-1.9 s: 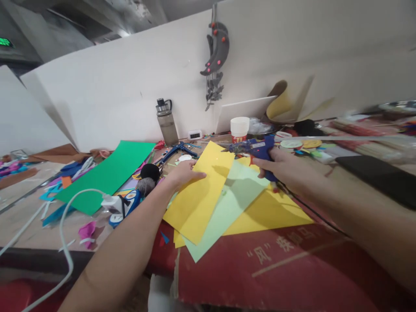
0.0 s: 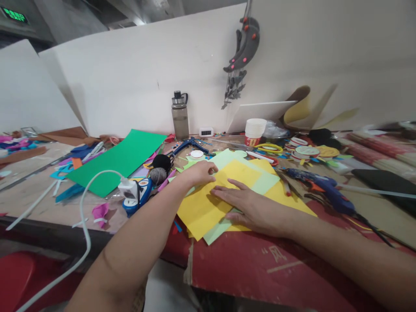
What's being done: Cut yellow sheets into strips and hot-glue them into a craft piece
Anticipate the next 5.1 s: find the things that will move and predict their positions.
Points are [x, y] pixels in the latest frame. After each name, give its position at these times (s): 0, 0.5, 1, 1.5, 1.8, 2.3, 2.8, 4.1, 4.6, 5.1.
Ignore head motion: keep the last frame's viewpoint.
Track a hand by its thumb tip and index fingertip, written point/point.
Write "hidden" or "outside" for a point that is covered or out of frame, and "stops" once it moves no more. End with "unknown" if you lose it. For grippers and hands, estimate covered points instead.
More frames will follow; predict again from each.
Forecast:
folded yellow paper strip: [216, 199] [215, 199] [215, 199] [213, 199] [215, 200] [215, 198] [221, 205] [242, 194] [245, 209] [242, 206]
left hand: [213, 179]/[217, 172] [214, 179]/[217, 172] [213, 179]/[217, 172] [214, 179]/[217, 172] [213, 179]/[217, 172] [215, 178]/[217, 173] [225, 187]/[218, 175] [250, 168]/[246, 161] [254, 176]/[253, 175] [247, 168]/[247, 168]
right hand: [226, 213]/[211, 189] [231, 192]/[222, 175] [237, 181]/[226, 172] [229, 191]/[224, 186] [225, 207]/[212, 189] [226, 209]/[211, 191] [240, 174]/[237, 168] [253, 155]/[243, 152] [252, 159]/[244, 154] [247, 161]/[242, 162]

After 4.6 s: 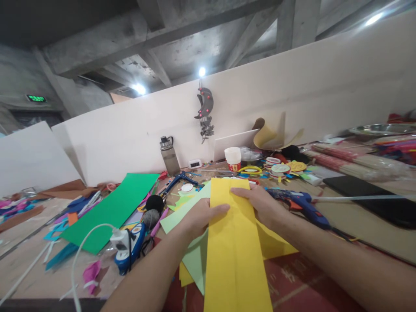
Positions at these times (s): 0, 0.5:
left hand: [231, 208]/[235, 206] [226, 201]/[229, 199]

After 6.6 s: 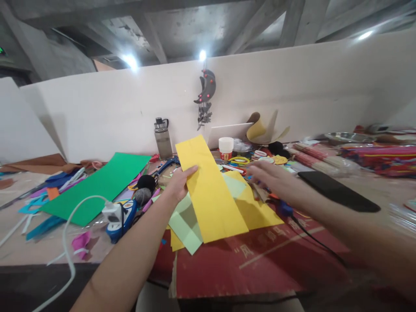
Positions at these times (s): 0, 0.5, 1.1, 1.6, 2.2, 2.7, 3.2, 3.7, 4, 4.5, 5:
folded yellow paper strip: [208, 188] [196, 169] [192, 160] [195, 155] [196, 149] [188, 154] [183, 154] [176, 153] [173, 159] [163, 156] [166, 156]
left hand: [199, 168]/[200, 164] [195, 165]/[195, 163] [198, 168]/[196, 164] [202, 173]/[202, 171] [195, 166]/[196, 169] [192, 166]/[193, 164] [187, 165]/[187, 160] [181, 164]/[179, 159] [178, 165]/[176, 162] [174, 163]/[170, 160] [175, 162]/[172, 160]
right hand: [250, 169]/[247, 171] [207, 181]/[206, 182] [209, 182]/[209, 184] [209, 177]/[212, 179] [210, 181]/[214, 186] [210, 177]/[214, 182] [209, 176]/[212, 182] [209, 184]/[208, 188] [206, 186]/[205, 191] [229, 160]/[231, 160] [235, 164]/[231, 158]

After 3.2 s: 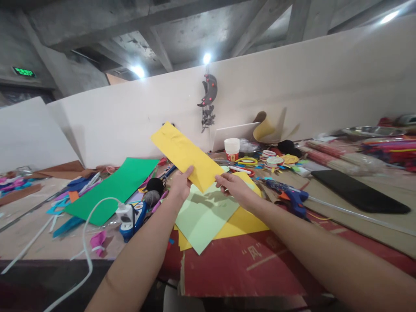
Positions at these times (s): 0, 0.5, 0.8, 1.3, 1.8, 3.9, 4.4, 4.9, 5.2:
folded yellow paper strip: [187, 157] [182, 155] [179, 161] [167, 159] [171, 159] [221, 240] [210, 237] [208, 243] [207, 239]
scissors with red and yellow handles: [242, 163] [242, 163] [242, 163] [242, 163] [237, 166] hidden hidden [228, 216] [228, 214]
left hand: [193, 167]/[192, 162] [187, 166]/[185, 161] [184, 168]/[182, 165] [180, 166]/[177, 163] [181, 165]/[178, 163] [198, 227]/[202, 205] [198, 200]/[195, 189] [202, 194]/[198, 185] [201, 194]/[196, 185]
right hand: [215, 177]/[218, 183] [215, 185]/[214, 190] [212, 187]/[211, 192] [235, 161]/[237, 161] [242, 165]/[238, 158] unknown

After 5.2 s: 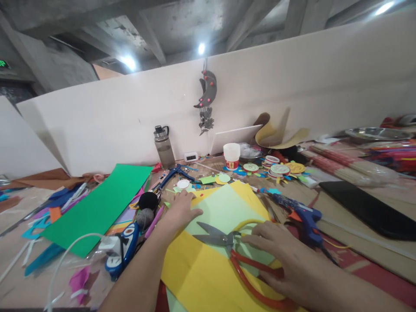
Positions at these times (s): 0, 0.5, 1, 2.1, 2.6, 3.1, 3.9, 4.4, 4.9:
folded yellow paper strip: [211, 277] [225, 287] stops
white pen: [247, 185] [247, 185] [247, 185] [247, 185] [238, 183] [223, 171] [213, 186] [216, 190] [272, 161]
left hand: [201, 211]/[195, 199] [200, 194]/[199, 188] [204, 191]/[205, 190] [195, 182]/[196, 185] [200, 184]/[199, 184] [201, 185]/[199, 185] [205, 189]/[204, 189] [209, 193]/[207, 192] [204, 190]/[204, 191]

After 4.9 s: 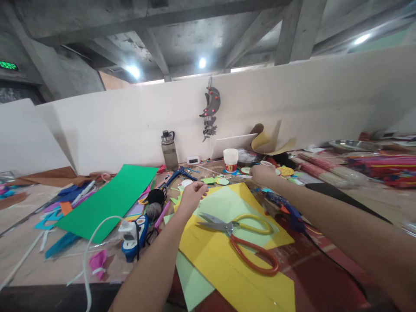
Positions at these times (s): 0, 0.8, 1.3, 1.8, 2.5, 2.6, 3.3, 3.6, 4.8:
folded yellow paper strip: [228, 263] [228, 263] [228, 263] [233, 259] [249, 282] [254, 272] [188, 153] [190, 154] [189, 170]
scissors with red and yellow handles: [233, 229] [235, 231] [245, 210] [226, 196] [232, 179] [231, 178] [244, 173] hidden [225, 196]
white pen: [266, 164] [255, 181] stops
left hand: [209, 185]/[208, 187] [211, 199]/[210, 201] [199, 193]/[196, 192] [195, 212]/[195, 199] [218, 240]/[223, 223] [216, 239]/[221, 222] [178, 164]/[177, 161] [183, 156]/[177, 152] [187, 166]/[181, 163]
right hand: [247, 174]/[249, 172] [246, 244]/[237, 226] [247, 224]/[241, 204] [223, 202]/[216, 187] [231, 189]/[227, 173] [230, 188]/[228, 172] [235, 181]/[236, 171] unknown

